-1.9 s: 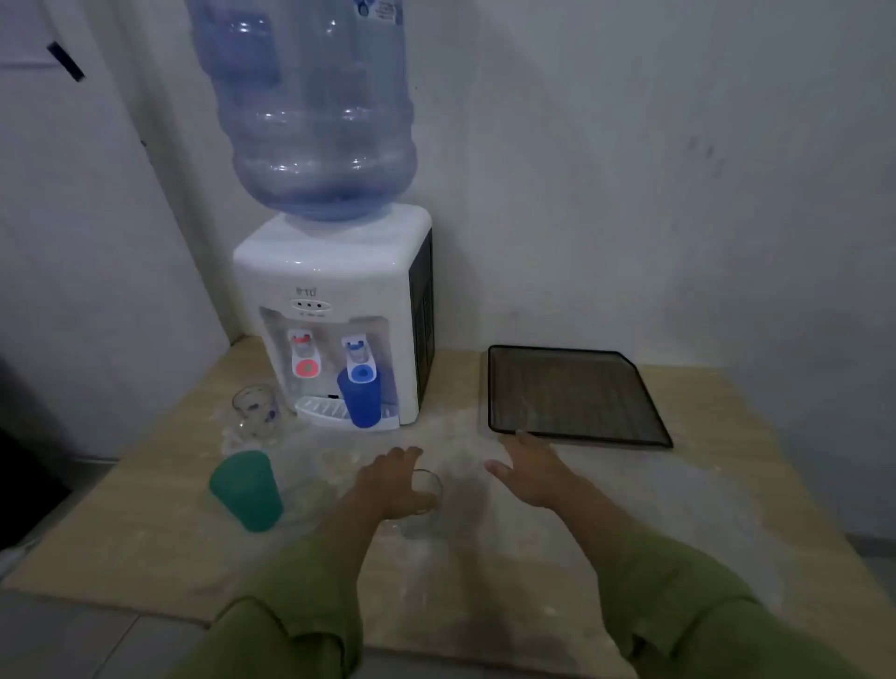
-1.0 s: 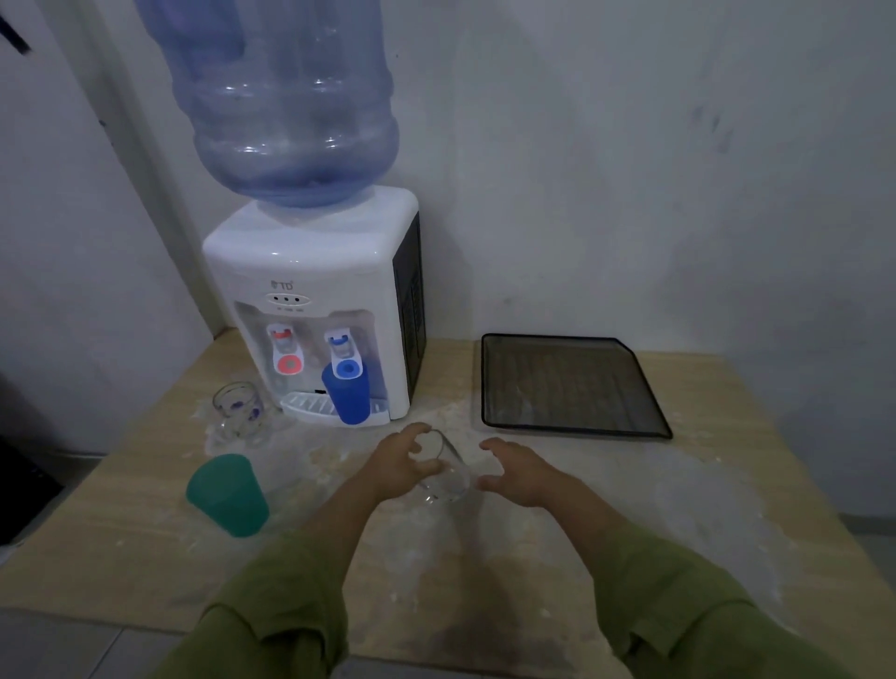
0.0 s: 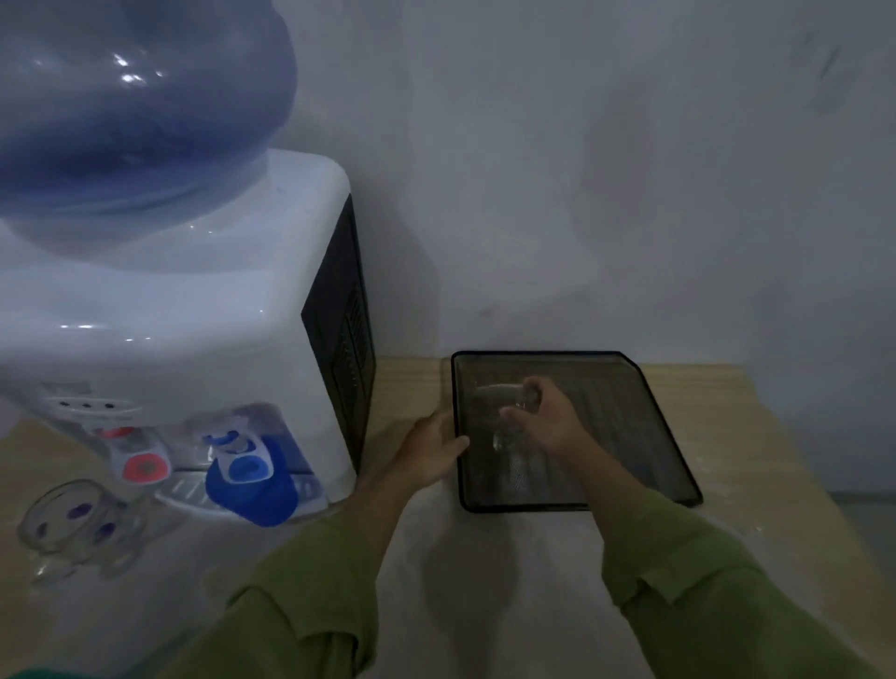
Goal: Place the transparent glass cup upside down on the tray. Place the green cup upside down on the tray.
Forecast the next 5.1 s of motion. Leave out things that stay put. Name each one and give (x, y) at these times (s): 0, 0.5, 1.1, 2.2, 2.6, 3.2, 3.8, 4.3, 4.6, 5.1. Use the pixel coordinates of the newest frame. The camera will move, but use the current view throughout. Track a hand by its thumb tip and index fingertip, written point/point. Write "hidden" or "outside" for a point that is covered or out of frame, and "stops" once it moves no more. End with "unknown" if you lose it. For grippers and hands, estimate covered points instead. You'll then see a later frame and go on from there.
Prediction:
transparent glass cup: (501, 413) (501, 380) stops
green plastic cup: (56, 673) (56, 673) (56, 673) (56, 673) (78, 662) (362, 552) (503, 454) (503, 433) (508, 447) (512, 456)
left hand: (468, 434)/(457, 416) (465, 448)/(451, 415) (467, 465)/(456, 427) outside outside (339, 567)/(302, 514) (508, 483)/(485, 451) (524, 475)/(487, 425) (526, 488)/(491, 425) (525, 496)/(492, 441)
right hand: (500, 411)/(519, 386) (492, 378)/(502, 346) (493, 403)/(513, 364) outside/(474, 666) outside/(472, 663) (434, 567)/(446, 532) (534, 420)/(529, 415) (548, 434)/(550, 434) (563, 515)/(566, 478) (563, 525)/(562, 480)

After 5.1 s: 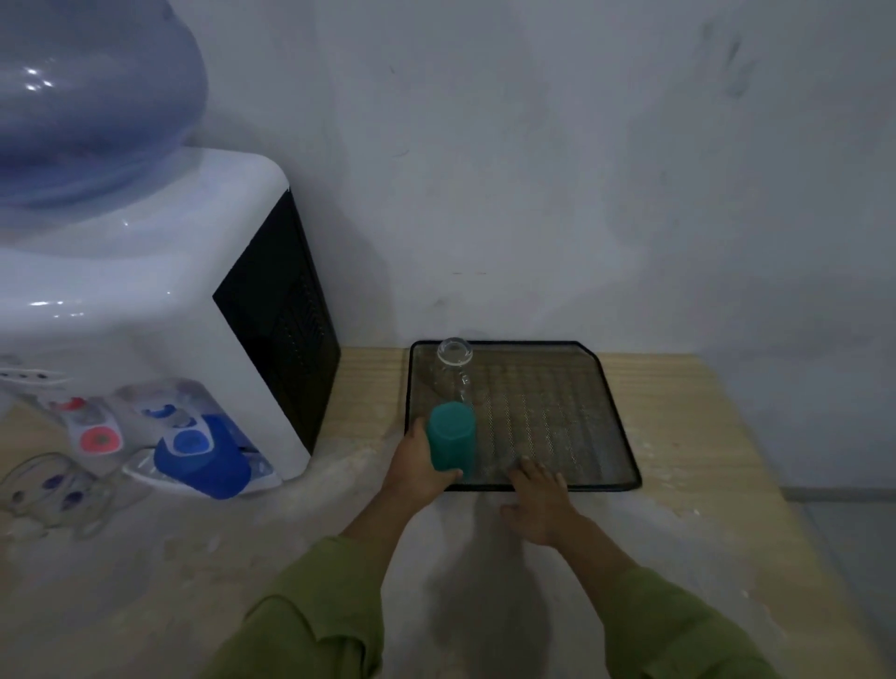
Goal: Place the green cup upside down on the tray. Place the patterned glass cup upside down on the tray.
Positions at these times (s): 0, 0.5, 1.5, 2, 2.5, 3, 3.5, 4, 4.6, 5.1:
patterned glass mug: (56, 494) (56, 494) (56, 494) (64, 501) (142, 519) (237, 535) (337, 441) (470, 313) (526, 363) (522, 370)
left hand: (463, 476)/(436, 424) (396, 490)/(384, 454) (61, 602)/(29, 570) (61, 601)/(25, 570) (91, 570)/(111, 551) (162, 571)/(183, 574) (263, 490)/(291, 490) (398, 451)/(398, 427) (414, 442)/(413, 405) (413, 438)/(409, 400)
right hand: (500, 504)/(507, 463) (464, 510)/(465, 492) (62, 525)/(45, 481) (71, 506)/(71, 501) (128, 538)/(138, 522) (188, 591)/(243, 525) (295, 491)/(343, 444) (442, 346)/(490, 305) (516, 372)/(532, 332) (512, 374)/(529, 337)

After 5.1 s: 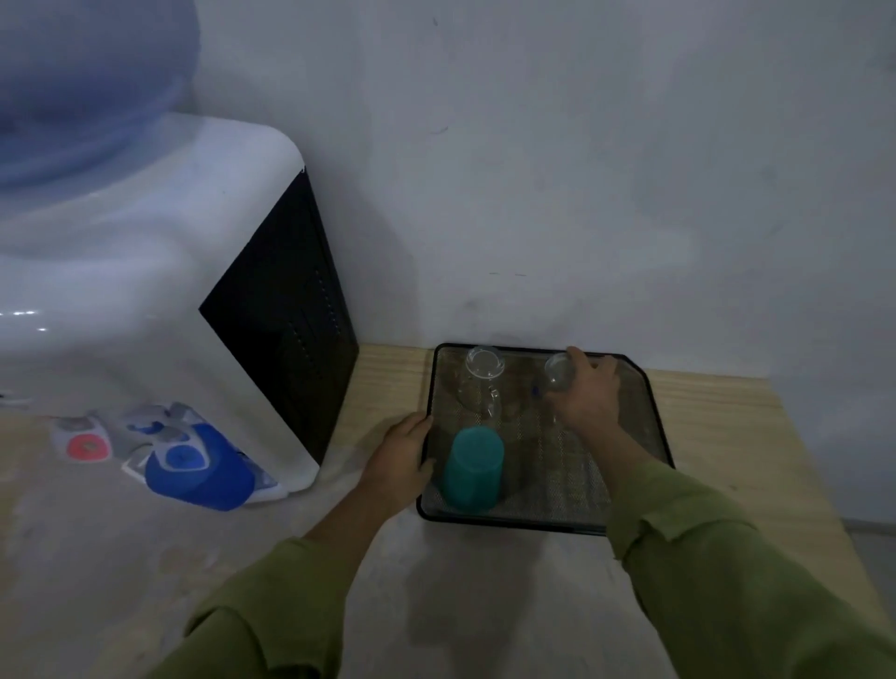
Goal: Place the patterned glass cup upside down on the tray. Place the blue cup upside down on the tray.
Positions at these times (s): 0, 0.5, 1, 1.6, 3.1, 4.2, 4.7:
blue plastic cup: (202, 473) (202, 473) (202, 473) (195, 478) (446, 458) (576, 478) (579, 480)
left hand: (431, 457)/(429, 412) (405, 492)/(405, 452) (234, 542)/(224, 522) (225, 506)/(197, 471) (464, 493)/(426, 449) (589, 484)/(577, 426) (598, 493)/(581, 405)
right hand: (548, 393)/(570, 350) (546, 372)/(575, 341) (398, 441)/(410, 406) (368, 553)/(401, 487) (618, 561)/(629, 513) (631, 520)/(658, 490) (633, 518)/(654, 489)

